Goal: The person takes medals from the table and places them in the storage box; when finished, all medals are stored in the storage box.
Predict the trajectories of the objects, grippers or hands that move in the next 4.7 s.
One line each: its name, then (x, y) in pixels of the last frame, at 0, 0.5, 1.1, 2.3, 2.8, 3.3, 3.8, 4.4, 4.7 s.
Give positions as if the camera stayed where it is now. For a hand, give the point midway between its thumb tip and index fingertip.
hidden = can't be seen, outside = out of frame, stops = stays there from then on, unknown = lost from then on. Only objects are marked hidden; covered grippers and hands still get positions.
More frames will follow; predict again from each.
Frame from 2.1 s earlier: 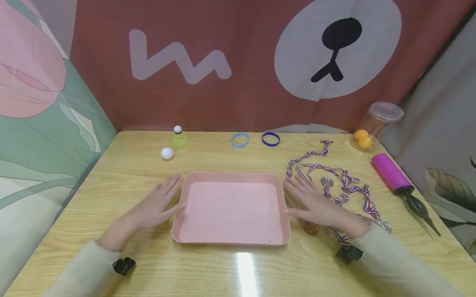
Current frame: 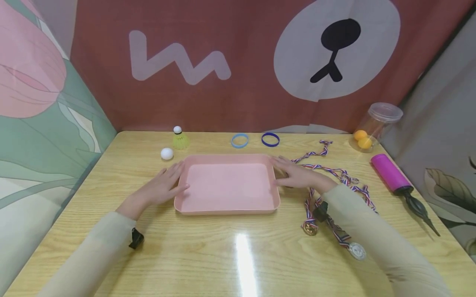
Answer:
silver medal with striped ribbon: (290, 182) (290, 182) (289, 181) (311, 159) (329, 131) (322, 122) (286, 125) (219, 146) (200, 142)

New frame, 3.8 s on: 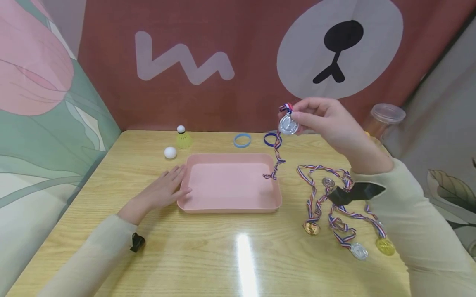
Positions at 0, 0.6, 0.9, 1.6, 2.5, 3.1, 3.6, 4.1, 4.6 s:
silver medal with striped ribbon: (289, 125) (222, 144) (204, 141) (206, 180) (204, 201) (193, 203) stops
right hand: (293, 116) (225, 137) (206, 134) (207, 174) (204, 194) (196, 194) (202, 188) (246, 179) (305, 205)

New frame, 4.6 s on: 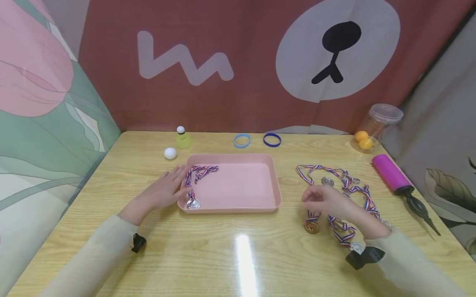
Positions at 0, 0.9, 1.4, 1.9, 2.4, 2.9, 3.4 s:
bronze-gold medal with striped ribbon: (312, 227) (308, 225) (306, 224) (307, 217) (322, 194) (337, 164) (332, 138)
right hand: (305, 204) (312, 227) (310, 225) (308, 218) (321, 189) (339, 158) (338, 133)

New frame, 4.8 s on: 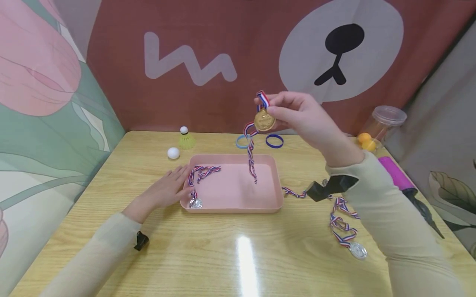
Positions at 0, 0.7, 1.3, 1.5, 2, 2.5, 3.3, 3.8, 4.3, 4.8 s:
bronze-gold medal with striped ribbon: hidden (219, 152) (224, 189) (225, 199) (238, 202) (227, 203) (213, 203) stops

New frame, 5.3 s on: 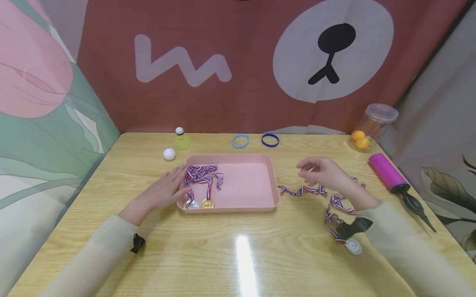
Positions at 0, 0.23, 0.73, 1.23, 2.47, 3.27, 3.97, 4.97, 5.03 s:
silver medal with striped ribbon: (324, 181) (324, 181) (325, 179) (328, 179) (329, 177) (335, 142) (286, 143) (226, 169) (225, 172)
right hand: (300, 171) (320, 169) (323, 180) (325, 186) (330, 169) (337, 132) (287, 133) (226, 162) (226, 166)

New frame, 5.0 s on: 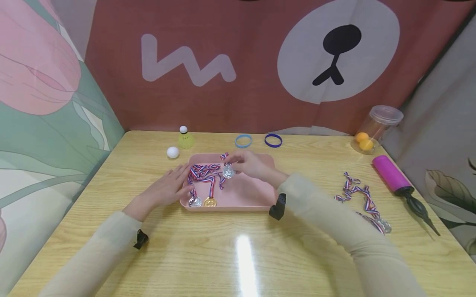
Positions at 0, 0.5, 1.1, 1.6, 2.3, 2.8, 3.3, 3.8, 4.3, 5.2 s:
silver medal with striped ribbon: (228, 172) (229, 194) (226, 200) stops
silver medal with striped ribbon: (357, 248) (357, 248) (357, 248) (357, 248) (357, 248) (357, 248) (357, 248) (357, 248) (356, 248) (361, 220)
right hand: (229, 165) (228, 187) (225, 197) (223, 199) (235, 184) (298, 176) (345, 218) (355, 244) (353, 247) (360, 212)

